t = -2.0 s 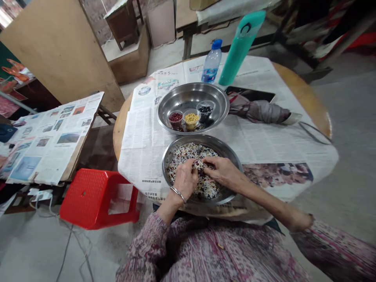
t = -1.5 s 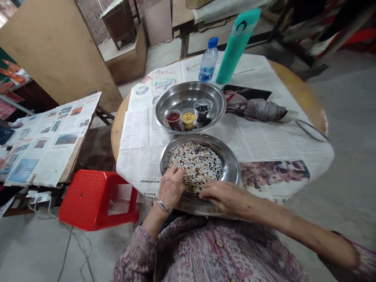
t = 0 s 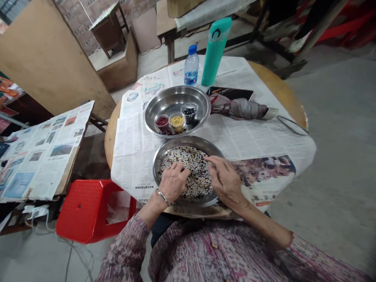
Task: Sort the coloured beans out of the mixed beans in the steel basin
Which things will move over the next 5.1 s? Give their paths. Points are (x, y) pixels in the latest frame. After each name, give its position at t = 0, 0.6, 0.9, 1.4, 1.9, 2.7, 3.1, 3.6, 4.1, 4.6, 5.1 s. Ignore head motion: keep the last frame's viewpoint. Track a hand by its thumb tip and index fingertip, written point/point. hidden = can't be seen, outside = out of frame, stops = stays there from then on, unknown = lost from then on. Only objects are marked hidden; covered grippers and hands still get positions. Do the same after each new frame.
left hand: (186, 175)/(190, 177) (170, 178)/(174, 176) (170, 179)/(174, 179) (167, 179)/(171, 186) (170, 179)/(171, 190) (169, 179)/(171, 189) (169, 179)/(170, 188) (170, 180)/(167, 176) (179, 182)/(172, 174) (190, 174)/(196, 172) (209, 177)/(209, 166)
right hand: (211, 167)/(203, 159) (192, 188)/(188, 190) (178, 173)/(172, 166) (191, 167)/(188, 167) (182, 176)/(177, 178) (186, 169)/(183, 167) (180, 177)/(176, 179) (169, 179)/(163, 173) (195, 179)/(189, 176) (206, 171)/(198, 167) (212, 172)/(204, 163)

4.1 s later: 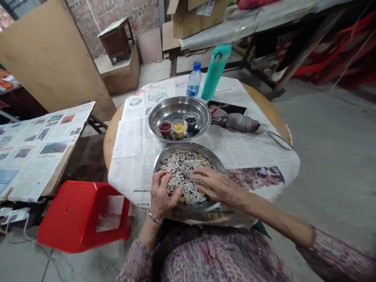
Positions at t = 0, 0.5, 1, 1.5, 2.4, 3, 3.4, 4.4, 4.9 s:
left hand: (180, 185)/(173, 177) (190, 178)/(196, 177) (208, 183)/(208, 172) (189, 192)/(182, 170) (209, 178)/(213, 174) (196, 168)/(185, 151) (212, 197)/(210, 187) (203, 182)/(207, 179) (176, 176)/(178, 173)
right hand: (196, 183)/(189, 180) (207, 176)/(199, 171) (212, 177)/(205, 168) (214, 177)/(207, 170) (219, 178)/(212, 173) (219, 177)/(213, 172) (222, 177)/(215, 172) (219, 176)/(213, 173) (218, 176)/(213, 173)

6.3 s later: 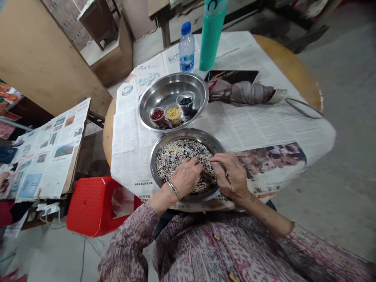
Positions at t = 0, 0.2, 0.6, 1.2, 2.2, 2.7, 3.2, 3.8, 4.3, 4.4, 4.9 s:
left hand: (198, 172)/(201, 173) (187, 171)/(192, 173) (182, 173)/(186, 164) (197, 172)/(200, 170) (191, 174)/(195, 174) (177, 172)/(183, 166) (190, 170)/(194, 170) (169, 174)/(175, 173) (167, 182)/(171, 185) (167, 182)/(171, 185) (164, 179)/(167, 179)
right hand: (215, 165)/(209, 162) (215, 164)/(209, 162) (214, 165)/(208, 163) (214, 165)/(209, 162) (213, 165)/(209, 163) (213, 165)/(209, 164) (213, 165)/(209, 165) (206, 167)/(203, 167) (166, 168)/(162, 164) (171, 163)/(171, 162) (173, 187)/(167, 184)

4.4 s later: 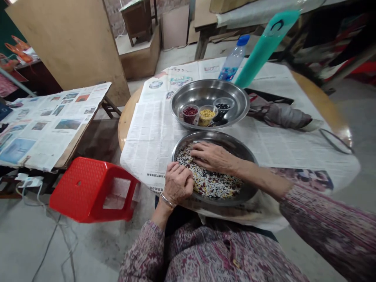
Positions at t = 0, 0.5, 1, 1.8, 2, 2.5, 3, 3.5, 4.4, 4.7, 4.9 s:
left hand: (188, 176)/(192, 181) (187, 172)/(191, 172) (187, 171)/(190, 170) (192, 172)/(193, 171) stops
right hand: (193, 160)/(191, 158) (193, 183)/(185, 179) (183, 158)/(181, 150) (212, 178)/(207, 180) (211, 152)/(206, 146) (210, 181)/(205, 180) (207, 175)/(197, 172) (214, 158)/(209, 158) (219, 168)/(211, 165) (207, 161)/(205, 156) (204, 169)/(200, 170)

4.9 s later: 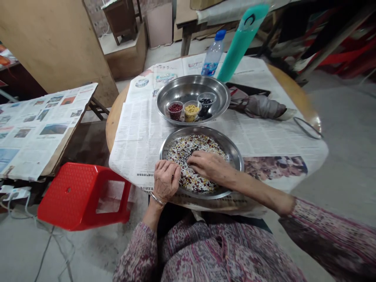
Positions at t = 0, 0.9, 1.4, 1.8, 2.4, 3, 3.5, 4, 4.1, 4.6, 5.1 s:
right hand: (192, 164)/(188, 166) (191, 154)/(187, 153) (191, 179)/(188, 182) (185, 165)/(181, 166) (172, 161)/(173, 159) (200, 172)/(194, 172) (177, 162)/(172, 161) (203, 148)/(199, 147) (208, 154)/(204, 154) (186, 167)/(177, 168) (183, 168)/(179, 166)

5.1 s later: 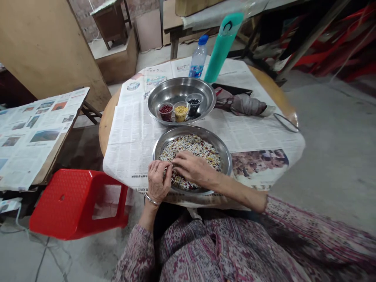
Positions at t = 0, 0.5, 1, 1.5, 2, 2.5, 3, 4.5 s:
left hand: (170, 168)/(173, 167) (169, 167)/(172, 166) (168, 167)/(170, 165) (169, 167)/(171, 166) (169, 167)/(171, 166) (169, 167)/(171, 166) (168, 167)/(171, 167) (178, 166)/(182, 166)
right hand: (176, 167)/(172, 166) (195, 161)/(187, 164) (181, 172)/(178, 172) (201, 176)/(196, 167) (173, 149)/(170, 148) (183, 179)/(178, 178) (204, 160)/(198, 159) (208, 166)/(203, 165)

